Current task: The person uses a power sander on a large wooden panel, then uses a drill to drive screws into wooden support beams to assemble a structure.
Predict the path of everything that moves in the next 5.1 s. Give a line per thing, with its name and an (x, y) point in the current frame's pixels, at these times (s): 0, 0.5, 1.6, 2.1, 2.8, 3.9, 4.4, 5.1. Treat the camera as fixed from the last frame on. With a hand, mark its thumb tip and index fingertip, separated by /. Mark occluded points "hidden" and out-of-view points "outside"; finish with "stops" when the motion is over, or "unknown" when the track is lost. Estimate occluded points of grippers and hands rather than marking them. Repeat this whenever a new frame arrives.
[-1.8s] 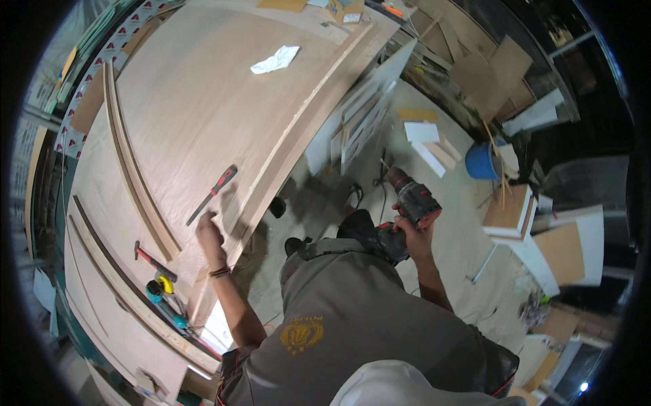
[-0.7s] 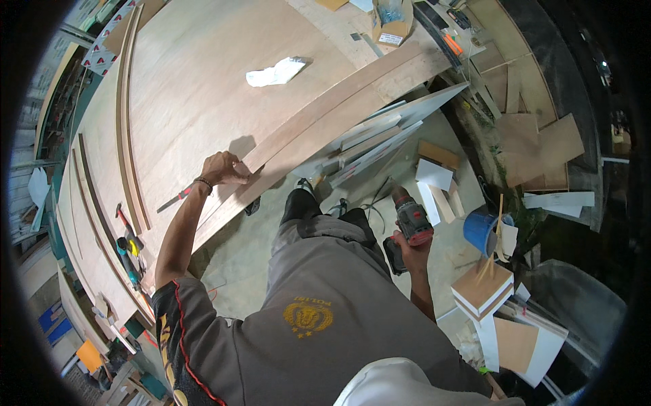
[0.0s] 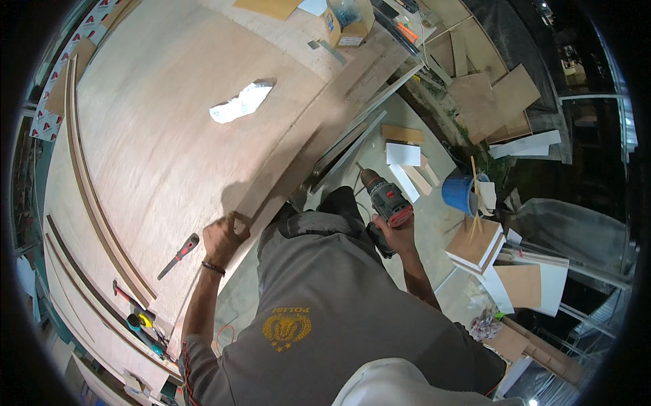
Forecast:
red and gray cordless drill: (388, 201) (390, 175) (412, 135) (436, 100) (433, 58) (428, 46) (427, 46) (421, 46)
long L-shaped wooden beam: (301, 150) (310, 138) (321, 113) (321, 113) (321, 113) (321, 113) (321, 113) (313, 121)
left hand: (245, 229)/(240, 220) (251, 233)/(232, 212) (309, 85)/(304, 83) (383, 63)/(386, 65) (382, 54)/(393, 54) (383, 55)/(389, 53) (381, 82)/(366, 61) (375, 91)/(364, 69)
right hand: (373, 218)/(382, 205) (376, 191)/(383, 180) (398, 146)/(402, 138) (426, 116)/(429, 96) (432, 75)/(433, 62) (428, 61)/(427, 54) (428, 62)/(426, 53) (422, 61)/(421, 49)

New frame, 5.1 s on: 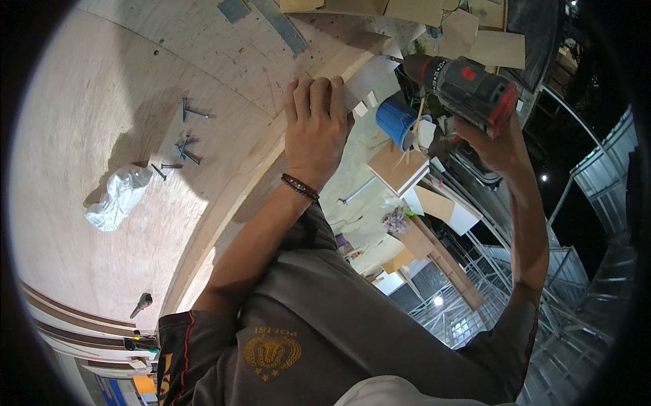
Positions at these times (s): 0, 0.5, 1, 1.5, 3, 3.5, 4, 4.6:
red and gray cordless drill: (469, 89) (461, 90) (450, 73) (461, 124) (308, 281) (302, 287) (296, 288) (296, 278)
long L-shaped wooden beam: (237, 198) (237, 200) (207, 256) (207, 256) (207, 256) (207, 256) (207, 256) (204, 264)
blue metal screw: hidden hidden hidden hidden (248, 218) (249, 217) (242, 225) (236, 227)
left hand: (346, 118)/(339, 79) (346, 117)/(340, 80) (323, 100)/(310, 73) (205, 112)/(208, 104) (245, 221)/(267, 217) (242, 220)/(266, 207) (244, 241)/(262, 229) (239, 237)/(216, 225)
right hand: (452, 124)/(464, 87) (444, 125)/(455, 94) (439, 108)/(445, 77) (441, 155)/(464, 121) (303, 290)/(297, 260) (297, 294)/(288, 264) (291, 292)/(284, 263) (289, 289)/(283, 257)

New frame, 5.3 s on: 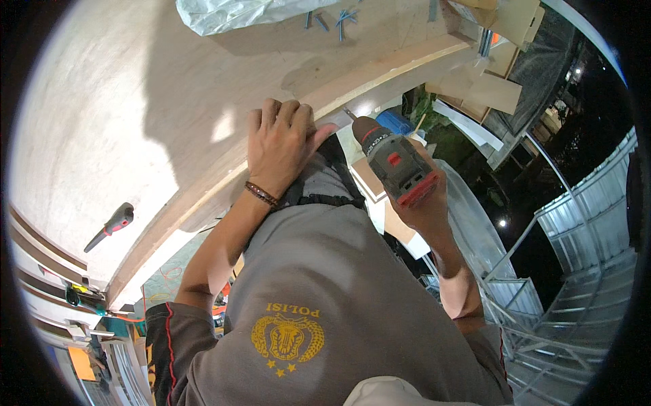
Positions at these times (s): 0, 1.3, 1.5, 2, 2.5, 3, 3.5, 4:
red and gray cordless drill: (397, 164) (414, 157) (360, 208) (289, 276) (255, 285) (223, 292) (218, 298) (217, 297)
long L-shaped wooden beam: (240, 175) (249, 119) stops
blue metal screw: hidden (278, 56) (226, 172) (219, 243) (203, 239) (184, 233) (185, 232) (189, 228)
left hand: (329, 132)/(306, 115) (287, 65)/(284, 56) (235, 175)/(244, 168) (218, 243)/(226, 232) (195, 240)/(210, 237) (177, 236)/(193, 226) (179, 233)/(194, 227) (182, 229)/(197, 222)
right hand: (377, 188)/(397, 141) (393, 185)/(419, 160) (349, 227)/(369, 195) (297, 279)/(281, 264) (256, 292)/(241, 273) (230, 303)/(209, 276) (224, 306)/(204, 281) (226, 307)/(203, 282)

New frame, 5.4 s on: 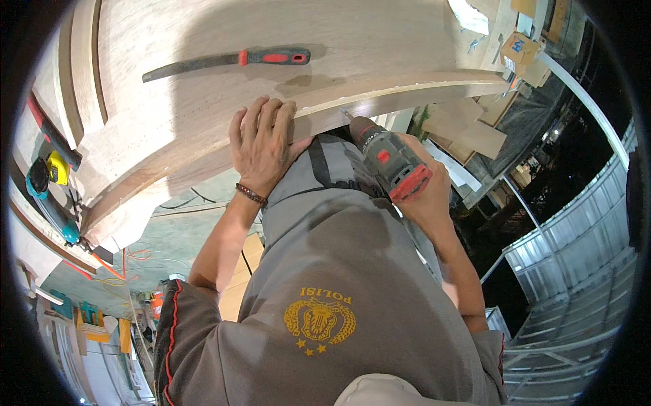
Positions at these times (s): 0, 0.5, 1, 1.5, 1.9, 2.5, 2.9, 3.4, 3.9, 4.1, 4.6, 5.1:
red and gray cordless drill: (392, 161) (387, 149) (412, 170) (429, 164) (415, 170) (412, 162) (438, 179) (236, 280) (163, 315) (161, 312) (232, 271) (266, 246)
long L-shaped wooden beam: (371, 98) (364, 89) (355, 74) (355, 62) (350, 48) (350, 48) (350, 48) (350, 48) (350, 48) (271, 119) (297, 106) (302, 101)
blue metal screw: hidden hidden hidden hidden hidden hidden (343, 101) (150, 224) (112, 236) (108, 227) (125, 212) (145, 185)
left hand: (311, 141)/(293, 105) (306, 139)/(291, 101) (309, 135)/(296, 103) (399, 110)/(388, 85) (462, 59)/(456, 51) (456, 30)/(452, 23) (356, 103)/(355, 107) (148, 227)/(155, 215) (110, 240)/(119, 232) (111, 229)/(107, 223) (139, 202)/(120, 206) (164, 184)/(139, 185)
right hand: (379, 179)/(392, 139) (377, 170)/(386, 121) (400, 182)/(419, 141) (415, 173)/(425, 165) (405, 178)/(409, 171) (402, 172)/(407, 164) (429, 191)/(437, 156) (244, 283)/(200, 261) (172, 315)/(134, 289) (172, 317)/(136, 288) (236, 287)/(218, 239) (263, 265)/(253, 213)

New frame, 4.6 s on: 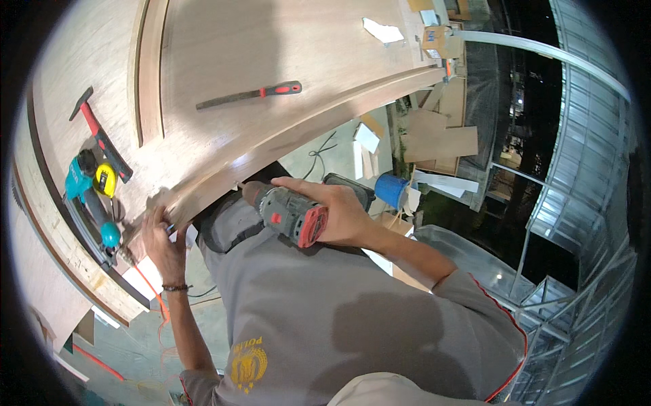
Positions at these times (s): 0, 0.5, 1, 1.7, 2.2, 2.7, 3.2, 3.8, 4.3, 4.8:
red and gray cordless drill: (291, 214) (314, 192) (306, 195) (321, 184) (347, 169) (356, 163) (351, 152) (349, 149) (356, 142) (350, 162)
long L-shaped wooden beam: (301, 128) (304, 127) (283, 135) (312, 122) (334, 110) (332, 113) (323, 119) stops
blue metal screw: (171, 230) (194, 196) (159, 233) (176, 231) (180, 228) (184, 225) (191, 221) (201, 202) (279, 141) (285, 142)
left hand: (184, 224)/(167, 221) (211, 198)/(191, 192) (160, 231)/(148, 233) (187, 230)/(166, 223) (192, 208)/(170, 191) (191, 222)/(181, 205) (199, 226)/(185, 199) (219, 199)/(205, 187) (283, 140)/(291, 143) (280, 137)/(291, 141)
right hand: (296, 240)/(278, 180) (314, 218)/(299, 164) (307, 216)/(291, 169) (317, 201)/(314, 161) (345, 188)/(347, 147) (353, 180)/(355, 139) (353, 172)/(348, 134) (351, 165)/(346, 129) (355, 159)/(346, 124) (352, 182)/(333, 137)

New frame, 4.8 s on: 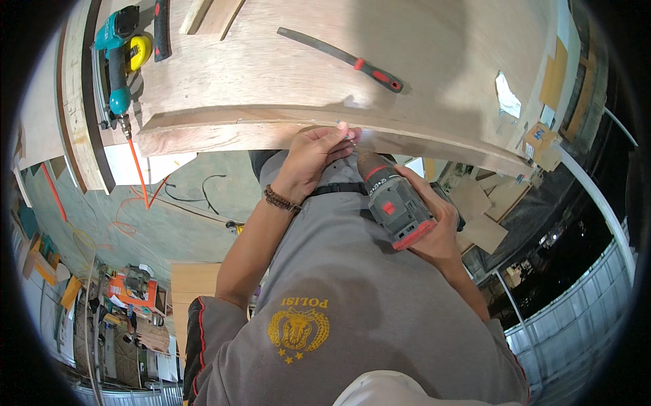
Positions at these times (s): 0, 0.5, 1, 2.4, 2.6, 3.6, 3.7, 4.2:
red and gray cordless drill: (397, 206) (394, 207) (400, 209) (400, 204) (399, 205) (389, 200) (388, 198) (385, 194)
blue metal screw: (346, 131) (350, 135) (357, 138) (356, 141) (356, 143) (354, 131) stops
left hand: (344, 123)/(353, 134) (349, 124)/(357, 135) (363, 138)/(367, 153) (348, 148)/(361, 134) (347, 150)/(362, 136) (355, 163)/(363, 93) (355, 164)/(360, 91) (355, 170)/(352, 92)
right hand: (382, 226)/(399, 167) (376, 225)/(398, 166) (381, 233)/(406, 171) (379, 229)/(406, 172) (379, 229)/(405, 173) (377, 212)/(397, 172) (375, 211)/(396, 170) (374, 205)/(393, 167)

